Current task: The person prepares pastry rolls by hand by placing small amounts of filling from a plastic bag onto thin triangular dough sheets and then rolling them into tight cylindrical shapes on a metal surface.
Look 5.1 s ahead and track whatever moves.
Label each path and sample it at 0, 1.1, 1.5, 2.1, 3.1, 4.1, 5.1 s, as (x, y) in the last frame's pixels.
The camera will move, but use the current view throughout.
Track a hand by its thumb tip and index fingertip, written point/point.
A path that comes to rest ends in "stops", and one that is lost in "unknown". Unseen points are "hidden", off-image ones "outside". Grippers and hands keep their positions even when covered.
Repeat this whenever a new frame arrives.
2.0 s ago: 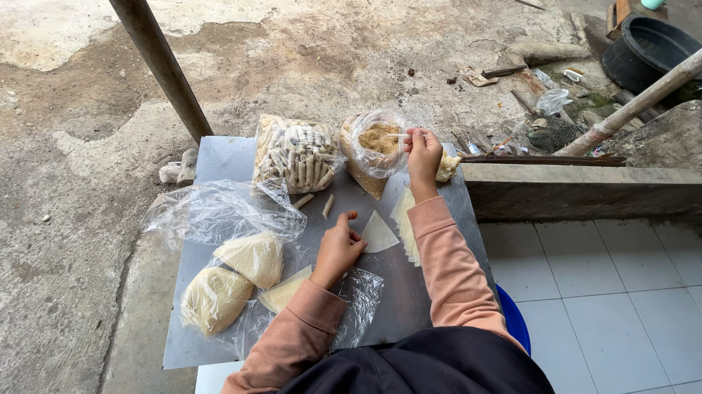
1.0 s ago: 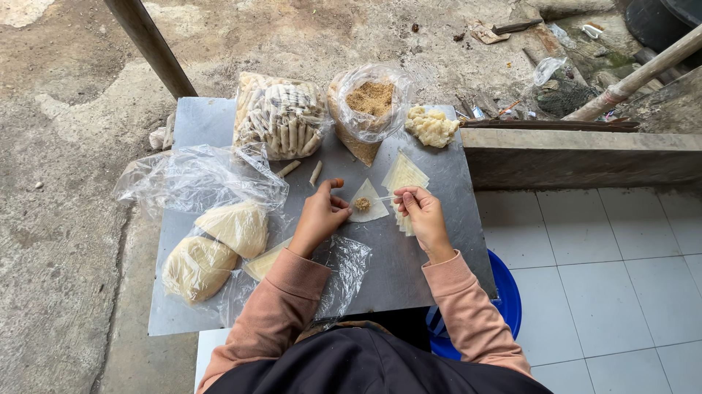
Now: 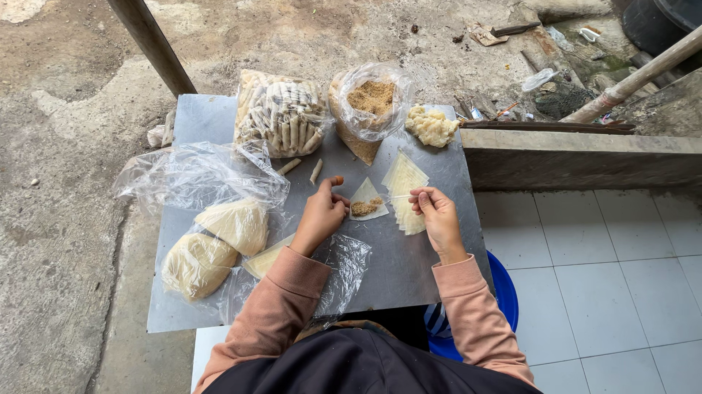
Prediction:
small clear plastic spoon: (393, 198) (382, 101) stops
left hand: (338, 202)/(340, 179) (355, 204)/(342, 174) (360, 206)/(345, 173) (361, 204)/(344, 172) (356, 216)/(366, 190) (361, 200)/(351, 183) (360, 194)/(358, 180)
right hand: (420, 193)/(411, 193) (386, 209)/(391, 206) (383, 208)/(389, 207) (379, 205)/(381, 204) (370, 208)/(364, 203) (365, 203)/(368, 199) (367, 196)/(370, 192)

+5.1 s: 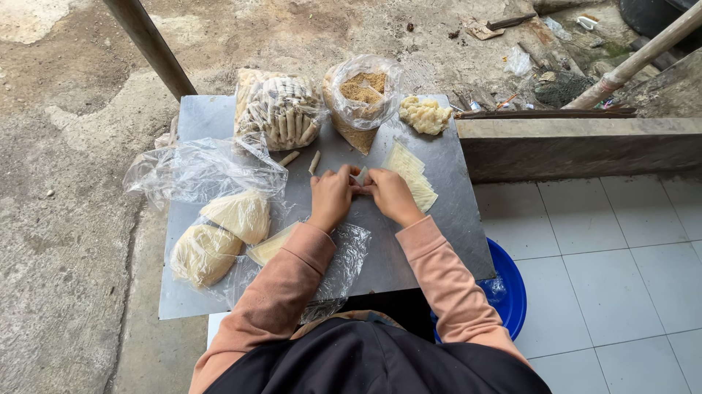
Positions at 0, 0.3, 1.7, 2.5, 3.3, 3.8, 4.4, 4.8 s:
small clear plastic spoon: (375, 93) (375, 93) (375, 93) (375, 93) (371, 93) (370, 83) (381, 89) (406, 93)
triangular dough sheet: (361, 182) (362, 182) (363, 173) (302, 169) stops
triangular dough sheet: hidden hidden hidden (412, 195) (361, 190) stops
left hand: (360, 184)/(357, 171) (358, 185)/(356, 175) (357, 159)/(346, 144) (311, 171)/(294, 150) (349, 201)/(342, 177) (350, 195)/(339, 170) stops
right hand: (366, 186)/(368, 182) (368, 188)/(368, 185) (382, 145)/(388, 145) (430, 180)/(431, 178) (378, 100)/(390, 91) (373, 73)/(373, 71) (403, 80)/(397, 83) (434, 92)/(426, 93)

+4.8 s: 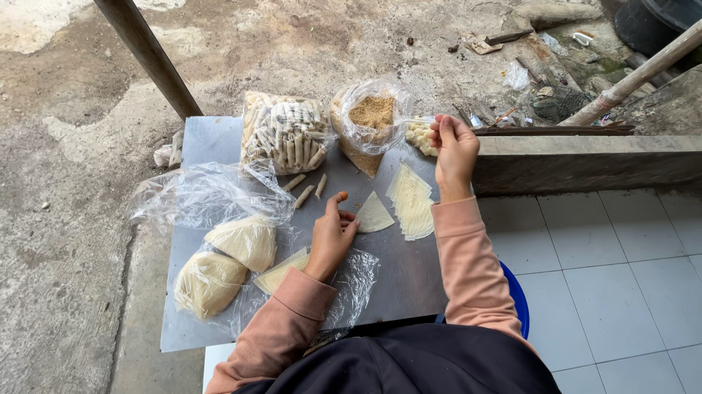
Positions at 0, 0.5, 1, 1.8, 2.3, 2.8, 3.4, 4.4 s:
small clear plastic spoon: (417, 120) (397, 211) (395, 215) (425, 148) (399, 122) stops
left hand: (357, 222)/(344, 194) (358, 222)/(347, 194) (359, 219)/(347, 195) (352, 221)/(349, 195) (370, 225)/(359, 196) (372, 222)/(361, 193) (370, 221)/(362, 193) (366, 215)/(363, 200)
right hand: (445, 119)/(437, 119) (423, 202)/(416, 202) (420, 207)/(416, 205) (454, 147)/(446, 146) (404, 179)/(414, 163) (395, 221)/(392, 218) (382, 223)/(376, 217) (371, 216)/(373, 211)

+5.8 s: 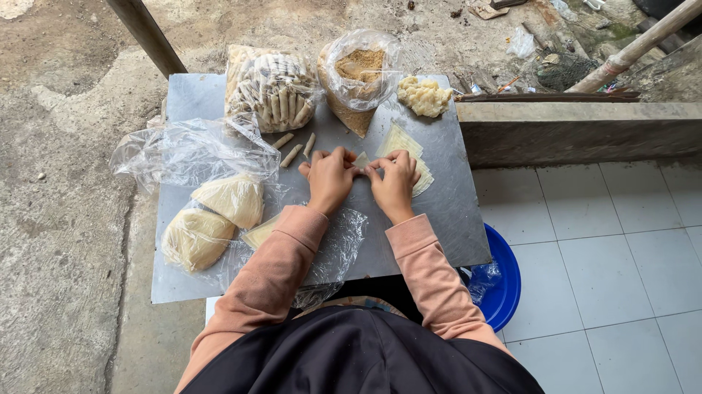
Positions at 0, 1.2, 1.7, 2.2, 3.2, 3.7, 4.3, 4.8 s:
small clear plastic spoon: (384, 72) (384, 72) (384, 72) (384, 72) (382, 73) (361, 62) (371, 66) (391, 69)
triangular dough sheet: (361, 165) (357, 165) (293, 149) (289, 156) stops
triangular dough sheet: hidden hidden (407, 177) (414, 160) (357, 168) (355, 169) stops
left hand: (357, 169)/(352, 158) (354, 151)/(348, 132) (298, 150)/(286, 130) (347, 150)/(343, 132) (347, 183)/(332, 162) (339, 180)/(336, 157) (336, 177)/(331, 154) (332, 174)/(324, 153)
right hand: (366, 170)/(370, 168) (369, 131)/(382, 135) (396, 204)/(401, 193) (429, 145)/(432, 146) (400, 87)/(407, 83) (372, 51)/(372, 54) (388, 52)/(382, 64) (427, 60)/(412, 67)

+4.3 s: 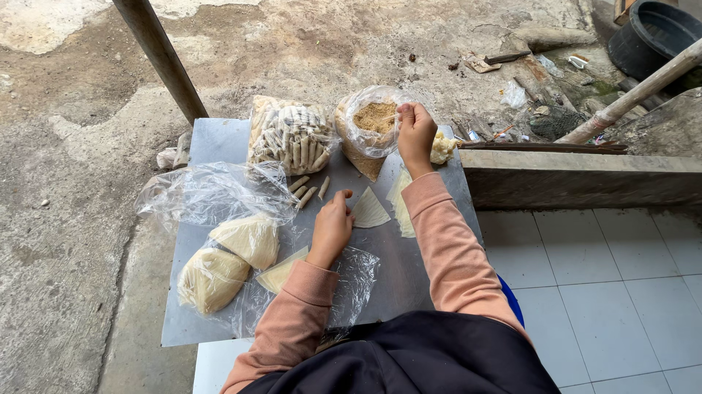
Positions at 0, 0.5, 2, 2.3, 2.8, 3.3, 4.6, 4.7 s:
small clear plastic spoon: (389, 115) (408, 118) (400, 118) (395, 126) stops
left hand: (352, 216)/(348, 194) (347, 213)/(340, 193) (359, 215)/(352, 195) (364, 214)/(358, 194) (367, 214)/(360, 193) (359, 222)/(370, 202) (367, 221)/(369, 204) (363, 215)/(371, 205)
right hand: (405, 103)/(399, 112) (442, 112)/(428, 118) (419, 115)/(424, 109) (389, 209)/(395, 200) (379, 215)/(381, 211) (375, 216)/(369, 213) (377, 220)/(377, 214) (379, 214)/(376, 211)

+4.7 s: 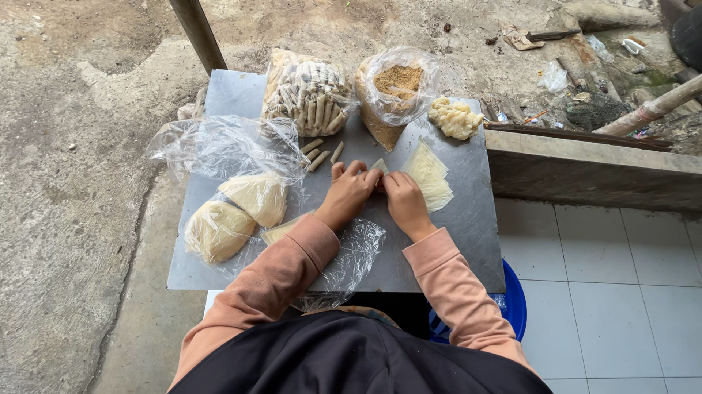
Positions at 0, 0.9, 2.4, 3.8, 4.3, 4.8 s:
small clear plastic spoon: (411, 93) (411, 93) (411, 93) (411, 93) (398, 87) (387, 70)
triangular dough sheet: (378, 175) (375, 172) (316, 141) (311, 146) stops
triangular dough sheet: hidden hidden (426, 187) (405, 168) (372, 184) (373, 182)
left hand: (369, 187)/(378, 176) (368, 176)/(363, 162) (350, 147)/(344, 133) (356, 172)/(359, 164) (360, 188)/(355, 162) (358, 195)/(356, 163)
right hand: (385, 186)/(382, 183) (379, 176)/(384, 172) (424, 195)/(427, 191) (391, 164)/(391, 163) (412, 94)/(418, 89) (403, 72)/(396, 73)

